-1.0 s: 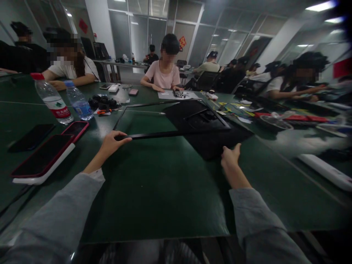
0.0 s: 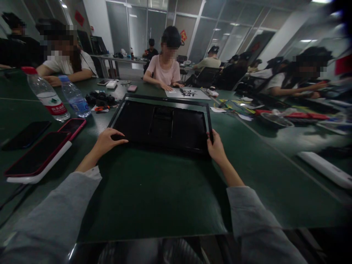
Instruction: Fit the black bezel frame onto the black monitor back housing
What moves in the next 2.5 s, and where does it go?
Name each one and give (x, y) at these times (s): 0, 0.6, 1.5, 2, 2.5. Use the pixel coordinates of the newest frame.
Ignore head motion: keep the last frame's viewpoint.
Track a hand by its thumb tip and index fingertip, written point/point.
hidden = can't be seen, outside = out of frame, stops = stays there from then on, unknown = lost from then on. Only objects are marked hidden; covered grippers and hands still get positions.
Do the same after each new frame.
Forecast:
black bezel frame: (163, 123) (163, 127) (162, 126) (162, 128) (168, 133)
black monitor back housing: (163, 128) (163, 128) (163, 128) (162, 129) (167, 133)
left hand: (128, 141)/(123, 138) (127, 145)/(123, 141) (117, 133)/(116, 130) (117, 132)/(116, 133) (121, 133)/(115, 141)

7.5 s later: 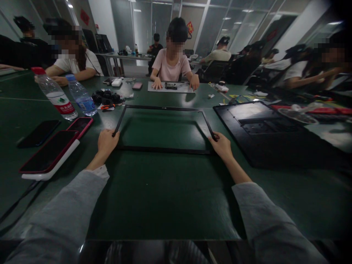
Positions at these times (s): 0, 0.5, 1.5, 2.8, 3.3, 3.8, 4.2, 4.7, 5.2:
black bezel frame: (164, 129) (164, 131) (164, 131) (175, 109) (184, 84) (181, 91) (179, 107) (172, 119) (172, 125)
black monitor back housing: (266, 132) (266, 132) (266, 132) (272, 131) (268, 130) (215, 122) (172, 125) stops
left hand: (119, 132)/(118, 134) (120, 134)/(119, 133) (137, 151)/(137, 138) (135, 135)/(130, 134) (131, 129)/(124, 130) (131, 131)/(124, 130) (133, 135)/(126, 133) (135, 138)/(131, 133) (137, 139)/(135, 135)
right hand: (209, 137)/(210, 133) (210, 138)/(210, 131) (212, 141)/(211, 131) (297, 153)/(349, 176) (282, 155)/(315, 154) (236, 139)/(255, 138) (222, 128)/(225, 122) (214, 134)/(220, 122) (216, 141)/(223, 131)

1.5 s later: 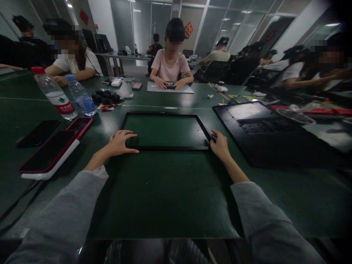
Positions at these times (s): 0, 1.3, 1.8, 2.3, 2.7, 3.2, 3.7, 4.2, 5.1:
black bezel frame: (164, 131) (174, 109) (183, 84) (180, 91) (179, 107) (171, 118) (172, 125) (171, 124) (166, 124)
black monitor back housing: (265, 132) (270, 131) (266, 130) (214, 122) (171, 125) (171, 124) (171, 124) (171, 125) (166, 125)
left hand: (137, 151)/(136, 138) (135, 135)/(129, 134) (130, 129)/(124, 130) (130, 131)/(124, 130) (133, 135)/(126, 132) (135, 138)/(131, 133) (136, 139)/(134, 134) (131, 130)/(128, 124) (122, 129)/(117, 130)
right hand: (211, 141)/(210, 131) (294, 152)/(345, 175) (280, 154)/(312, 153) (235, 139)/(254, 137) (221, 127)/(224, 122) (213, 134)/(219, 122) (215, 141)/(222, 131) (214, 139)/(219, 130) (213, 134)/(215, 127)

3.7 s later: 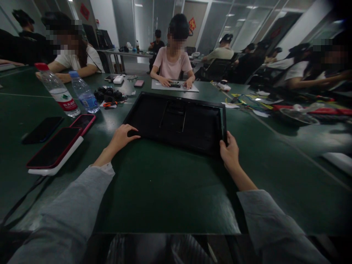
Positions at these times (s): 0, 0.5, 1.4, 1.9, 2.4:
left hand: (140, 136)/(137, 132) (134, 128)/(132, 121) (125, 127)/(120, 128) (133, 126)/(127, 118) (137, 130)/(128, 118)
right hand: (218, 139)/(225, 130) (217, 138)/(222, 129) (216, 133)/(218, 126) (208, 131)/(214, 121) (202, 133)/(209, 123)

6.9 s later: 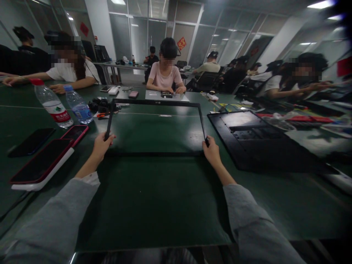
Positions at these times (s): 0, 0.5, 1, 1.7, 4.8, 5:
black bezel frame: (156, 127) (159, 137) (160, 139) (162, 137) (163, 109) (165, 109)
black monitor back housing: (255, 139) (255, 139) (255, 139) (255, 139) (224, 134) (202, 133)
right hand: (203, 142)/(205, 136) (205, 146)/(205, 142) (204, 146)/(204, 143) (205, 146)/(206, 142) (242, 154)/(264, 150) (229, 151)/(241, 141)

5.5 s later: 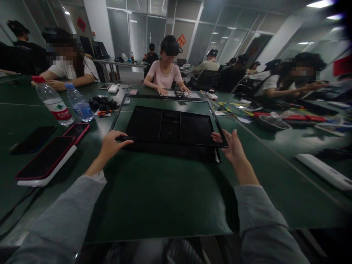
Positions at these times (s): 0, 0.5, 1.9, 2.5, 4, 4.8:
black bezel frame: (168, 120) (172, 127) (163, 131) (162, 131) (162, 137) (194, 132)
black monitor back housing: (171, 132) (171, 132) (163, 132) (162, 132) (162, 137) (194, 132)
left hand: (132, 141)/(126, 138) (139, 147)/(137, 143) (119, 136)/(117, 134) stops
right hand: (228, 129)/(218, 131) (216, 142)/(220, 134) (207, 139)/(208, 132) (204, 139)/(206, 133) (203, 138)/(206, 131) (228, 142)/(232, 137)

